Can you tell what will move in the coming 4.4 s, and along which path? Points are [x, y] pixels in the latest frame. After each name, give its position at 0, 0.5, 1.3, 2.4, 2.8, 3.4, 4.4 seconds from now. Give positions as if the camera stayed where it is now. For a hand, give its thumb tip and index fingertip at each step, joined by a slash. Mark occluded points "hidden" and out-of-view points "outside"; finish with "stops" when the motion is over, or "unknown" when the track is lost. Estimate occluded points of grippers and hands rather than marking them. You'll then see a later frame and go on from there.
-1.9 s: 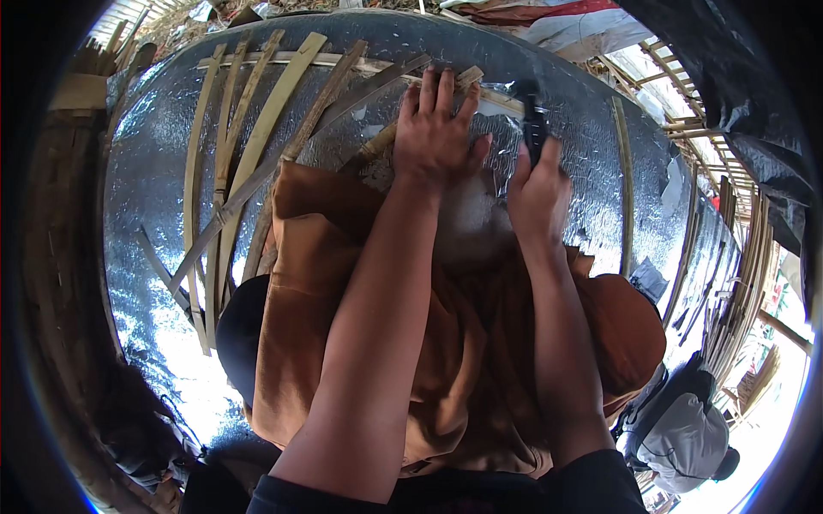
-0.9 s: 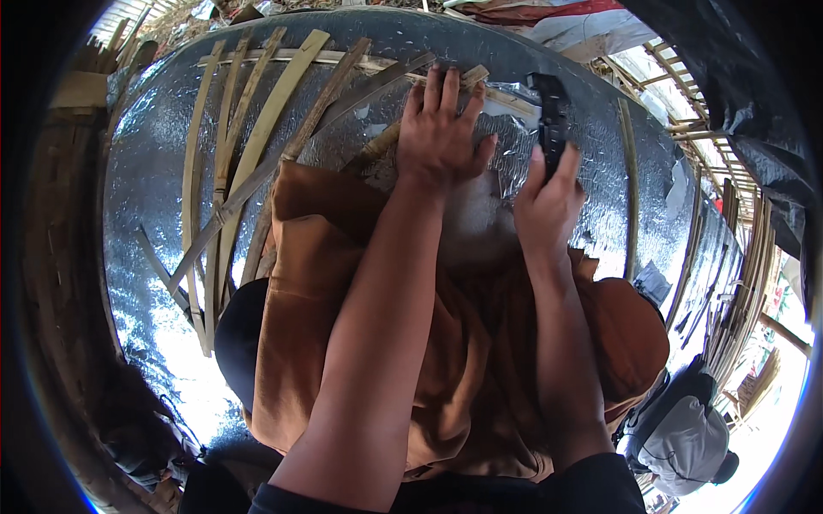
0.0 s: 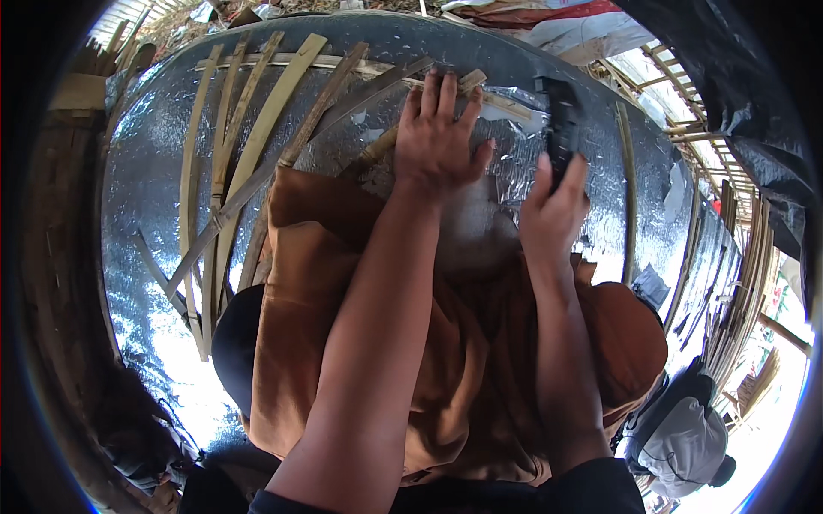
black multi-tool claw hammer: [561, 126] [611, 134] [582, 136] [572, 137] [541, 125] stops
left hand: [493, 131]/[482, 79] [492, 123]/[480, 73] [493, 130]/[484, 80] [500, 95]/[501, 90] [500, 91]/[500, 86] [494, 90]/[498, 85] [491, 130]/[488, 93]
right hand: [545, 153]/[562, 154] [566, 150]/[586, 153] [568, 150]/[568, 158] [557, 149]/[560, 161] [526, 145]/[540, 151] stops

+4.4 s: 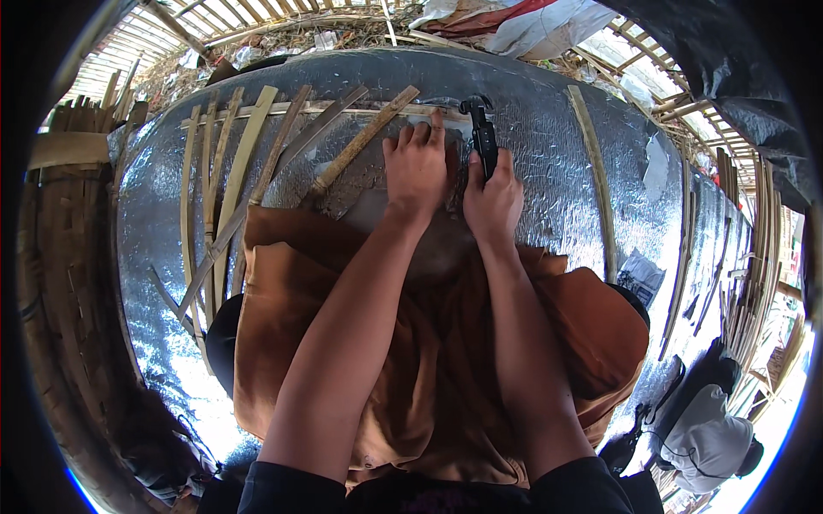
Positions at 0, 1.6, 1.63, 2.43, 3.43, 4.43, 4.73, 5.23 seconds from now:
left hand: [443, 147]/[434, 113] [455, 145]/[433, 108] [455, 145]/[433, 108] [442, 121]/[441, 110] [446, 114]/[446, 108] [450, 113]/[447, 108] [450, 113]/[446, 108] [452, 122]/[448, 109]

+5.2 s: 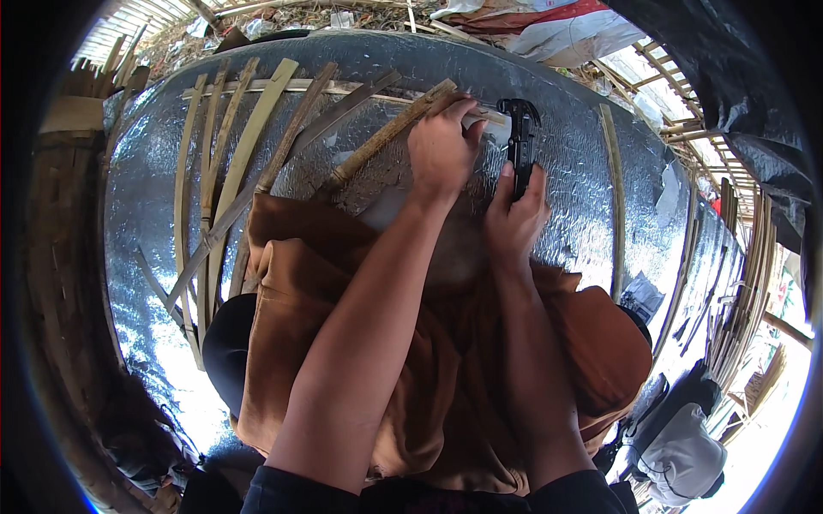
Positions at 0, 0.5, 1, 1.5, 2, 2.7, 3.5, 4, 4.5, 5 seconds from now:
black multi-tool claw hammer: [522, 141] [515, 141] [510, 142] [518, 137] [515, 135] [520, 136] [517, 135] [504, 139] stops

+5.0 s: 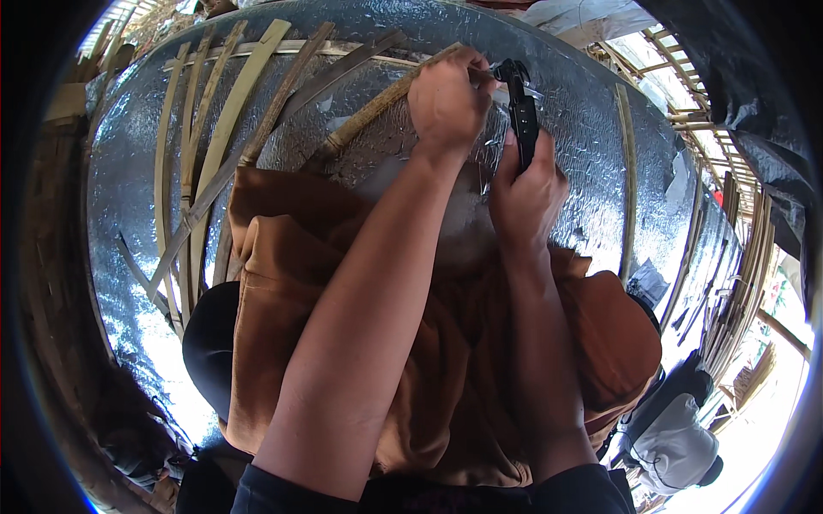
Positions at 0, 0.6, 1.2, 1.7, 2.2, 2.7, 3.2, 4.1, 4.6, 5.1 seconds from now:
black multi-tool claw hammer: [522, 109] [588, 117] [585, 105] [531, 95] [522, 86] [514, 89] [513, 93] [516, 100] [538, 104] [514, 112]
left hand: [499, 83]/[482, 70] [485, 97]/[474, 62] [474, 114]/[447, 56] unknown
right hand: [511, 133]/[532, 125] [526, 136]/[542, 136] [506, 138]/[534, 117] [513, 139]/[539, 117] [515, 136]/[543, 115] [514, 139]/[542, 117] [510, 139]/[540, 116] [510, 140]/[542, 119] [519, 145]/[556, 126] [535, 148]/[542, 132]

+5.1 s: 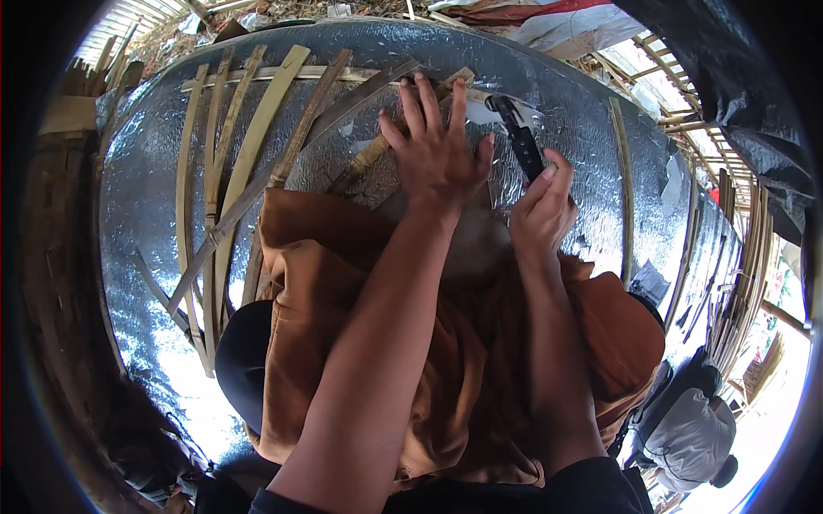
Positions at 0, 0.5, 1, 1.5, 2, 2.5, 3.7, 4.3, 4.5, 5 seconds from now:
black multi-tool claw hammer: [521, 137] [570, 139] [556, 131] [556, 131] [556, 130] [551, 126] [562, 156] stops
right hand: [535, 163]/[540, 147] [561, 142]/[545, 157] [545, 140]/[533, 152] [542, 137]/[533, 153] [539, 136]/[535, 151] [538, 142]/[536, 153] [512, 105]/[501, 109] [517, 96]/[509, 111] [526, 136]/[550, 115] outside

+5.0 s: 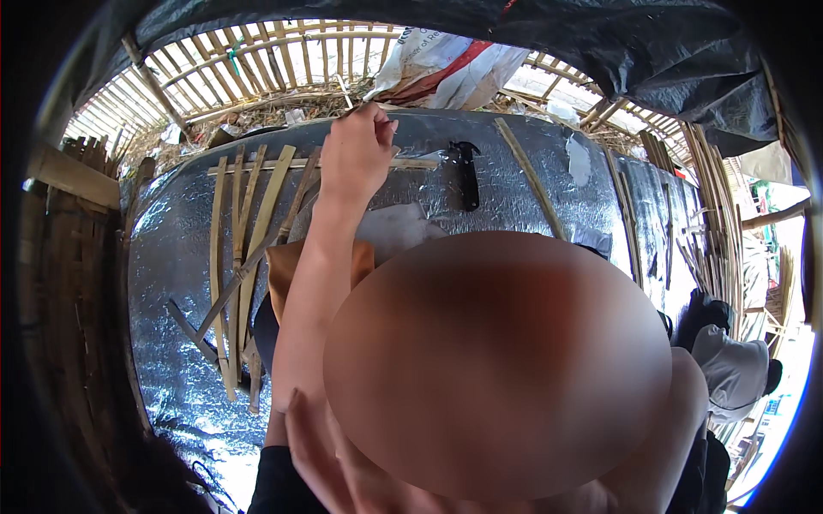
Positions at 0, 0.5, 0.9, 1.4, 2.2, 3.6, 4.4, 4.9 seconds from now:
small metal nail: hidden hidden hidden [460, 168] [469, 190] [513, 162] [499, 170] [499, 168]
rust-brown cloth: [360, 263] [360, 263] [360, 263] [360, 263] [360, 263] [463, 357] [420, 346] [438, 347]
left hand: [397, 127]/[388, 130] [385, 150]/[375, 152] [412, 156]/[397, 156] [440, 169]/[437, 171] [612, 264]/[617, 213] [296, 273]/[287, 275] [224, 280]/[212, 259] [312, 272]/[292, 263]
right hand: [379, 449]/[342, 381] outside unknown

